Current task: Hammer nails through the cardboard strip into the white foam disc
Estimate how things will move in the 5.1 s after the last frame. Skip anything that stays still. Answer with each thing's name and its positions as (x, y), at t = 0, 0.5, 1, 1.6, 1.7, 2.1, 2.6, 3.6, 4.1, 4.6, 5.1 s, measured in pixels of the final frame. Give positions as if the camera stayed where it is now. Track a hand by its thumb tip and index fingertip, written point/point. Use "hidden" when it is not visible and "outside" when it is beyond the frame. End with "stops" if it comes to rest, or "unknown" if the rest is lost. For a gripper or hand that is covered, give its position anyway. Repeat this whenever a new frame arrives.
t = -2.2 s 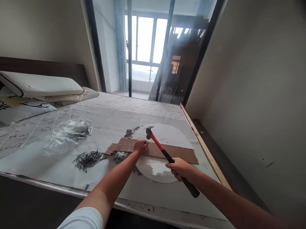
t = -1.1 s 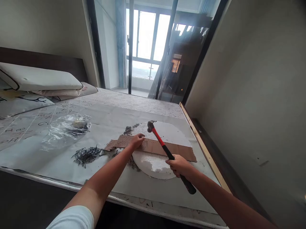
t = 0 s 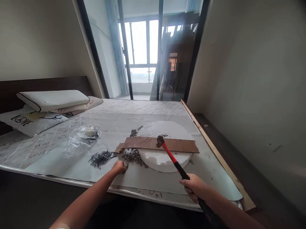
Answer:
claw hammer with red and black handle: (178, 166) (183, 163) (183, 160) (181, 153) (179, 149) (170, 145) (169, 148) (170, 142) (169, 140) (170, 141) (172, 142)
small metal nail: hidden (137, 148) (151, 136) (152, 137) stops
left hand: (125, 170)/(124, 169) (140, 146)/(137, 150) (152, 134)/(151, 140) (153, 135)/(151, 141) stops
right hand: (179, 181)/(184, 181) (182, 176)/(188, 177) (185, 175)/(190, 175) (181, 163)/(186, 164) (178, 157)/(184, 158) (167, 150)/(173, 150) (167, 152)/(172, 151) (168, 149)/(172, 150) (166, 149)/(171, 149) (167, 150)/(172, 150) (169, 151)/(173, 150)

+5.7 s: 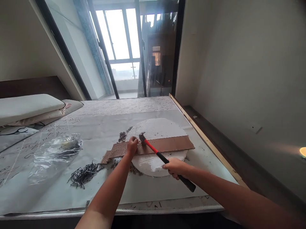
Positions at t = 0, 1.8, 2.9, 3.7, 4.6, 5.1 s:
claw hammer with red and black handle: (163, 159) (188, 185) (186, 175) (166, 151) (165, 156) (165, 159)
small metal nail: hidden (138, 145) hidden (146, 141) (146, 144) hidden
right hand: (164, 168)/(168, 165) (192, 212)/(191, 211) (188, 195)/(191, 201) (163, 161)/(171, 161) (163, 164)/(169, 162) (163, 167)/(169, 166)

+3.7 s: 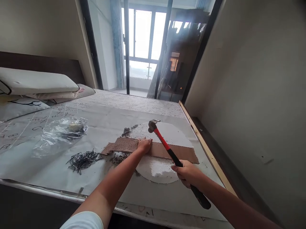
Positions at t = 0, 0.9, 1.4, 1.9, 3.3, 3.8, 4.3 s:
claw hammer with red and black handle: (174, 158) (171, 163) (171, 165) (171, 169) hidden hidden (191, 177)
left hand: (152, 140)/(152, 143) (152, 142)/(151, 141) (143, 142)/(144, 135) (116, 166)/(118, 166) (151, 138)/(147, 146) (152, 140)/(151, 143) unknown
right hand: (170, 167)/(177, 169) (168, 169)/(174, 169) (167, 172)/(173, 173) (166, 176)/(173, 178) unknown

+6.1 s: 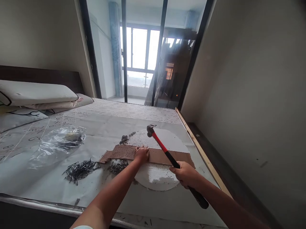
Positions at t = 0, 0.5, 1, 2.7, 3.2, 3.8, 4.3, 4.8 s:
claw hammer with red and black handle: (173, 160) (174, 178) (183, 203) hidden (185, 167) (175, 155) (173, 163) (171, 172)
left hand: (148, 151)/(150, 149) (126, 155)/(129, 152) (108, 188)/(109, 188) (153, 146)/(150, 151) (152, 147)/(151, 150) (152, 148)/(151, 151) (152, 149)/(152, 152) (147, 146)/(149, 144)
right hand: (168, 169)/(174, 171) (170, 192)/(178, 196) outside unknown

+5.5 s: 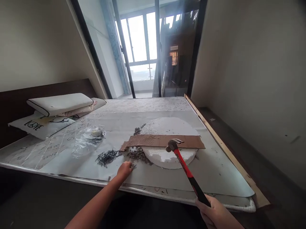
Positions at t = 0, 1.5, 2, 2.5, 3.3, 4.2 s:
claw hammer with red and black handle: (190, 177) (199, 174) (199, 170) (192, 158) (181, 139) (179, 141)
left hand: (131, 168)/(132, 168) (160, 132)/(159, 136) (163, 132)/(161, 137) (163, 133)/(161, 138) (162, 136)/(163, 139) (161, 137)/(163, 137)
right hand: (192, 197)/(198, 208) (202, 192)/(197, 194) (203, 186)/(201, 192) unknown

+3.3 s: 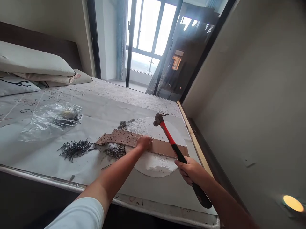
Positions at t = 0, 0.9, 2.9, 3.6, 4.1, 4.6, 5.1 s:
claw hammer with red and black handle: (178, 153) (175, 154) (190, 206) (190, 187) (190, 175) (176, 161) (177, 157)
left hand: (152, 140)/(151, 143) (151, 141)/(151, 141) (149, 138)/(144, 144) (156, 136)/(151, 142) stops
right hand: (171, 162)/(179, 167) (169, 163)/(175, 166) outside unknown

